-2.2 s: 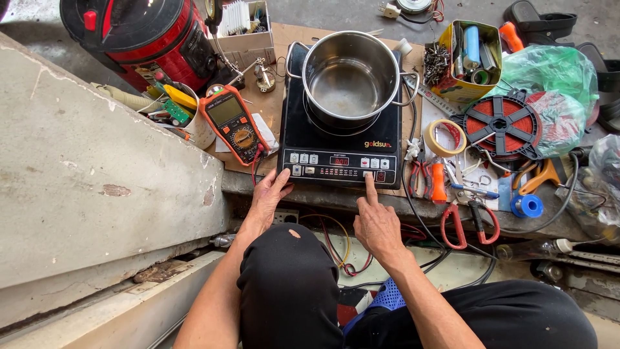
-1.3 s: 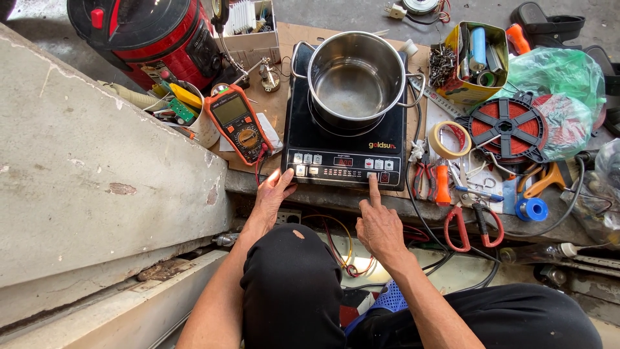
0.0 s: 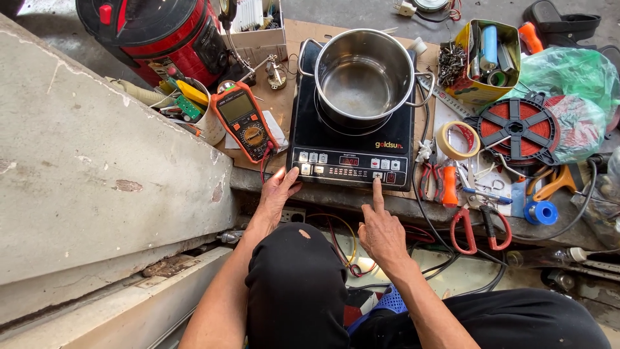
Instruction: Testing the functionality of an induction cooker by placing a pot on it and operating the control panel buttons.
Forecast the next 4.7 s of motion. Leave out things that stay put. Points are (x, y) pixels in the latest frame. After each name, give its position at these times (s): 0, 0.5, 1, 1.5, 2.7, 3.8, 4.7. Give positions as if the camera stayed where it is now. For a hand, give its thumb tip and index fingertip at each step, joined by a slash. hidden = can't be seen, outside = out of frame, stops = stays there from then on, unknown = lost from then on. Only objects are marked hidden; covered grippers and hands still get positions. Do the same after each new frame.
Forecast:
left hand: (299, 170)/(295, 160) (301, 170)/(297, 164) (307, 171)/(299, 169) (320, 176)/(295, 168) (316, 175)/(292, 160) stops
right hand: (364, 226)/(366, 208) (364, 226)/(366, 209) (366, 238)/(369, 220) (459, 222)/(469, 213) (439, 223)/(444, 213) (437, 221)/(441, 207) (438, 222)/(441, 209)

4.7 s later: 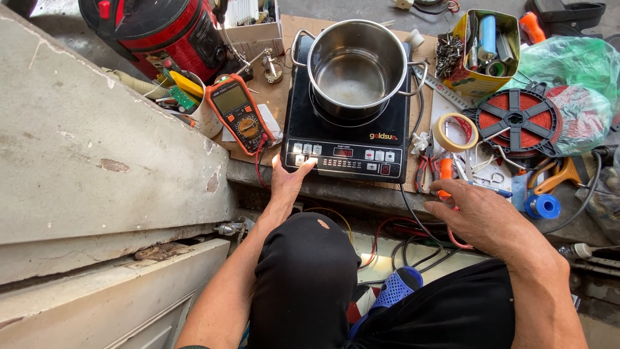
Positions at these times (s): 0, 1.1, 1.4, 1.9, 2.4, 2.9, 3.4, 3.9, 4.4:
right hand: (431, 207)/(435, 196) (435, 206)/(440, 198) (442, 210)/(446, 201) (441, 209)/(445, 203) (439, 217)/(444, 215) (424, 219)/(428, 208) stops

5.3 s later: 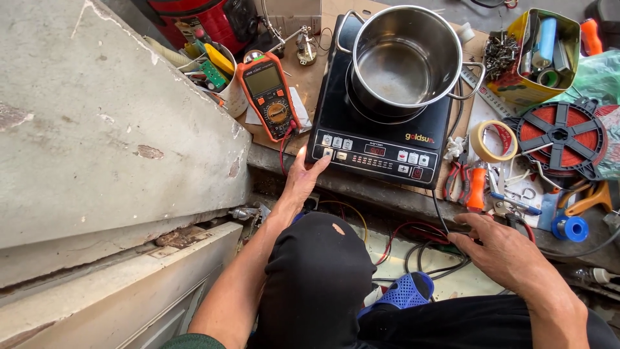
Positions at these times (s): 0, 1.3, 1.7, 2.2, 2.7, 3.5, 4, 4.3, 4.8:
right hand: (453, 237)/(460, 225) (453, 239)/(458, 227) (453, 240)/(458, 228) (454, 239)/(458, 229) (453, 239)/(458, 227) (454, 238)/(458, 228) (454, 238)/(457, 227) (454, 239)/(458, 229) (387, 206)/(394, 188)

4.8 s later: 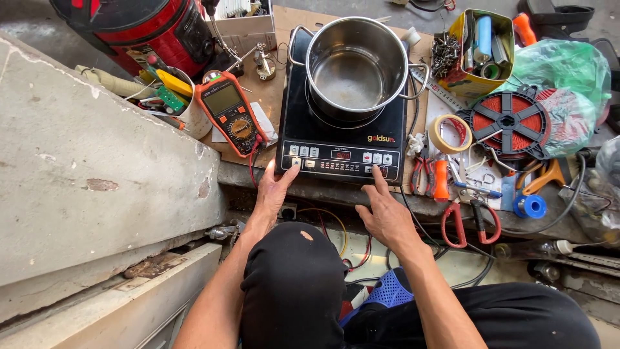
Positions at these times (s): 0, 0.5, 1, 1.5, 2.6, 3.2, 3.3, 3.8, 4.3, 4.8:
left hand: (301, 168)/(283, 153) (300, 169)/(284, 155) (300, 169)/(284, 154) (300, 169)/(285, 155) (294, 174)/(291, 161) (292, 173)/(292, 167) (293, 173)/(292, 167) (309, 169)/(294, 162) (310, 168)/(286, 158) (310, 169)/(294, 161)
right hand: (360, 209)/(365, 191) (359, 210)/(365, 198) (359, 209)/(364, 198) (359, 209)/(365, 198) (479, 202)/(497, 178) (438, 214)/(444, 203) (438, 213)/(442, 200) (439, 211)/(441, 200) (443, 211)/(447, 198) (443, 209)/(447, 196)

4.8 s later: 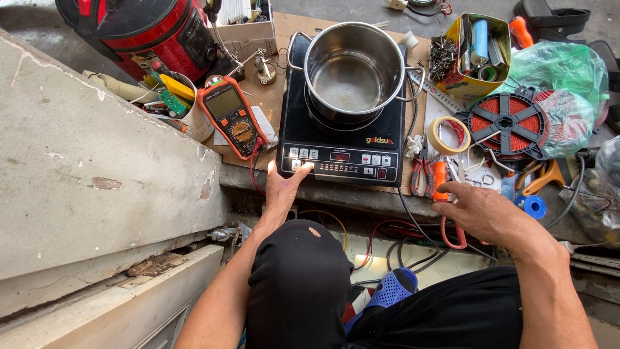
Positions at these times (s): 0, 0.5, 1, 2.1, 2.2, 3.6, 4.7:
left hand: (309, 168)/(294, 160) (303, 174)/(295, 165) (299, 174)/(296, 167) stops

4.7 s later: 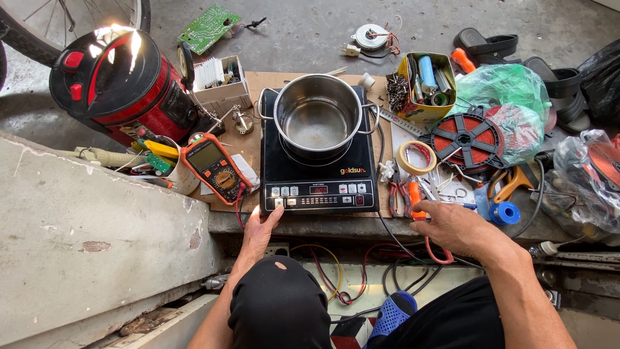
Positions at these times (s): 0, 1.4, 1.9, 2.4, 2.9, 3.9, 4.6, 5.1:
left hand: (281, 211)/(279, 206) (93, 219)/(201, 232) (265, 211)/(254, 208) (270, 207)/(267, 205) (278, 206)/(270, 205) (285, 202)/(270, 206) (280, 202)/(270, 203) (279, 203)/(269, 203)
right hand: (413, 224)/(417, 215) (378, 254)/(375, 235) (379, 247)/(381, 232) (385, 240)/(385, 224) (376, 226)/(378, 214) (376, 226)/(377, 211) (333, 239)/(336, 219) (340, 233)/(345, 216)

